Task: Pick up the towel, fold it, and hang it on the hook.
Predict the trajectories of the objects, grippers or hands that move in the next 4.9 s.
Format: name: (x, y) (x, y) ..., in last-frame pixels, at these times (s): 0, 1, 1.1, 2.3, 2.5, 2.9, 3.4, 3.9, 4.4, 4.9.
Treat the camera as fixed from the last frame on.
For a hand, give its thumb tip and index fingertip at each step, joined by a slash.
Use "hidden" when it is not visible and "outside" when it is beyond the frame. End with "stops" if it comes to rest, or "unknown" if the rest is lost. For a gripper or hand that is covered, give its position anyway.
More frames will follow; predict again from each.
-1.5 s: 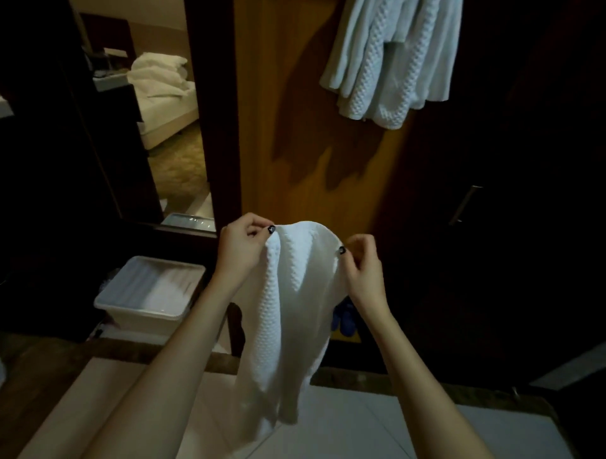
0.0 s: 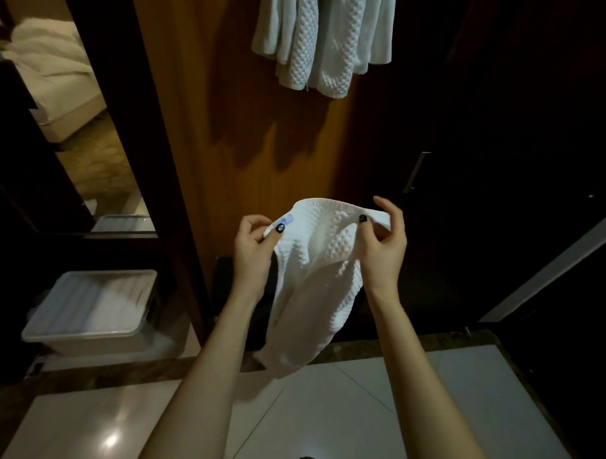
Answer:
white textured towel: (312, 279) (289, 316) (288, 317) (282, 278) (286, 249) (302, 231) (331, 289) (318, 292) (305, 280) (312, 274)
left hand: (281, 227)/(274, 222) (284, 216)/(282, 215) (288, 217)/(286, 217) (256, 151)/(257, 136) (248, 124)/(249, 107) (246, 117)/(251, 104) (301, 186)/(300, 177) (330, 178)/(331, 165) (307, 161)/(314, 152) (309, 159)/(296, 130)
right hand: (366, 218)/(371, 199) (304, 235)/(310, 240) (302, 233)/(307, 241) (336, 220)/(348, 221) (358, 217)/(367, 215) (387, 173)/(400, 190) (380, 201)/(368, 191) (363, 200)/(356, 194) (318, 170)/(324, 170) (349, 191)/(364, 188)

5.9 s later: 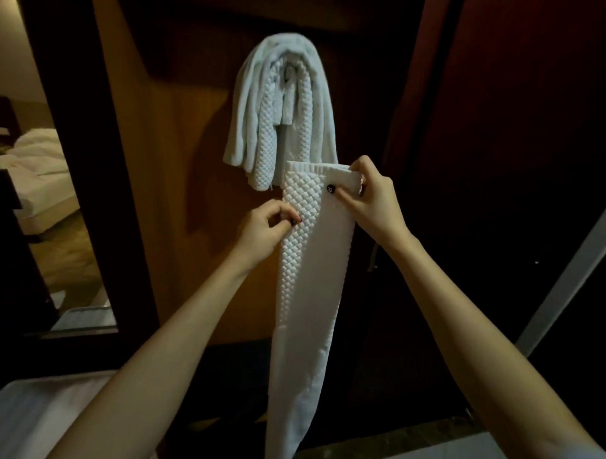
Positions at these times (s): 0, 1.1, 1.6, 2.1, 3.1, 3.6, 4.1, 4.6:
white textured towel: (308, 303) (312, 287) (327, 299) (382, 284) (324, 137) (273, 23) (265, 13) (263, 31)
left hand: (289, 225)/(299, 217) (301, 205)/(290, 167) (324, 358)/(319, 353) (327, 333)/(314, 343) (240, 124)/(222, 96) outside outside (200, 16)/(203, 8)
right hand: (333, 187)/(350, 180) (327, 217)/(324, 186) (372, 220)/(372, 196) (464, 228)/(474, 206) (449, 137)/(458, 120) (380, 23)/(387, 8) (354, 14)/(360, 5) (346, 35)/(340, 45)

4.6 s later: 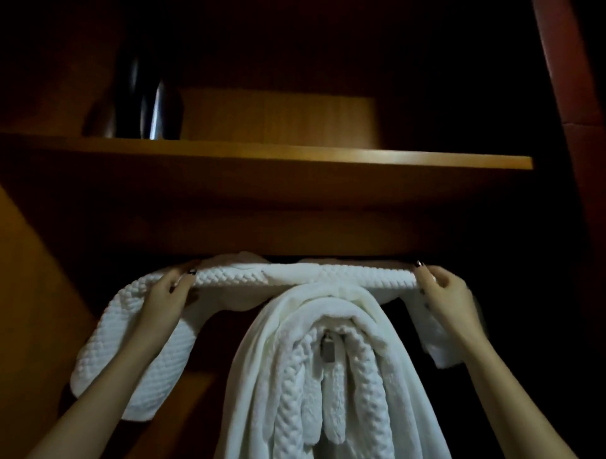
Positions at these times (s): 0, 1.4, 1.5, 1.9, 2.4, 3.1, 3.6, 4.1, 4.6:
white textured towel: (284, 274) (300, 269) (297, 269) (302, 273) (254, 304) (199, 450) outside stops
left hand: (191, 272)/(199, 260) (259, 271)/(272, 265) (259, 274)/(272, 270) (252, 290)/(257, 278) (245, 342)/(237, 310) (226, 378)/(237, 354) (201, 352)/(237, 359) (234, 402)/(247, 402) outside
right hand: (420, 265)/(411, 278) (363, 264)/(354, 270) (360, 274)/(355, 291) (366, 284)/(362, 279) (404, 330)/(387, 323) (402, 355)/(386, 324) (424, 331)/(395, 333) (435, 372)/(414, 372) outside

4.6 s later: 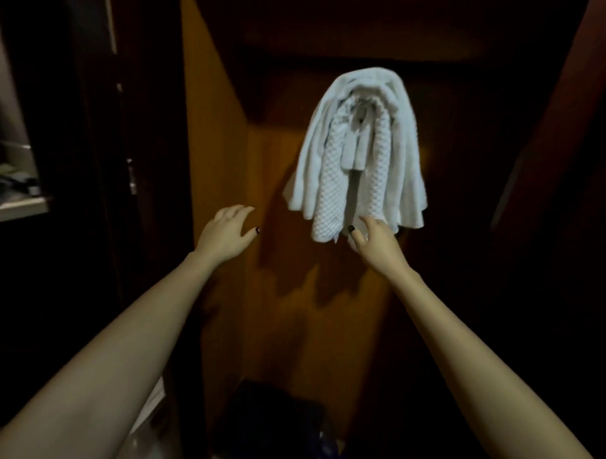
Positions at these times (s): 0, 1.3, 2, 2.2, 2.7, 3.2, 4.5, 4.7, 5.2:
left hand: (258, 226)/(251, 204) outside outside outside outside outside outside outside outside
right hand: (353, 228)/(360, 215) outside outside outside outside outside outside outside outside

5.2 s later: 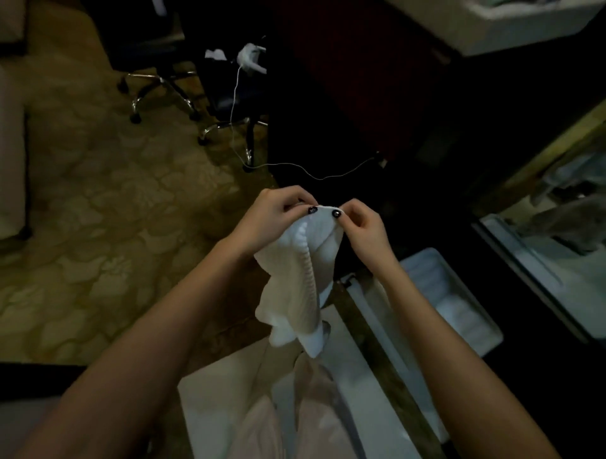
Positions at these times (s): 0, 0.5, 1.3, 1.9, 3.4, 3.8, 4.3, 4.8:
white textured towel: (301, 274) (391, 410) hidden hidden hidden hidden hidden hidden
left hand: (312, 207)/(317, 201) (404, 438)/(399, 387) unknown
right hand: (337, 212)/(335, 222) (572, 405)/(567, 418) unknown

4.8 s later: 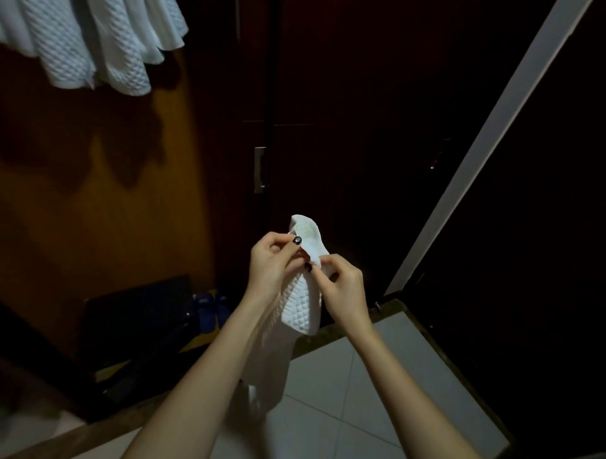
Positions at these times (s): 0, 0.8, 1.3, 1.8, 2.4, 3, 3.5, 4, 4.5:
white textured towel: (284, 317) (285, 324) (269, 293) (267, 301) (310, 291) (302, 261) (271, 262) (267, 258) (244, 276)
left hand: (298, 242)/(298, 240) (284, 221)/(274, 230) (251, 207)/(246, 215) (231, 217)/(221, 220) (240, 231)/(237, 235) (248, 200)/(241, 195) (216, 165)/(208, 165) (199, 180)/(182, 172) (179, 190)/(175, 182)
right hand: (311, 264)/(312, 266) (283, 264)/(291, 237) (313, 234)/(306, 237) (305, 226)/(308, 230) (340, 204)/(341, 206) (361, 179)/(361, 178) (341, 157)/(343, 159) (327, 152)/(323, 152) (302, 172)/(306, 176)

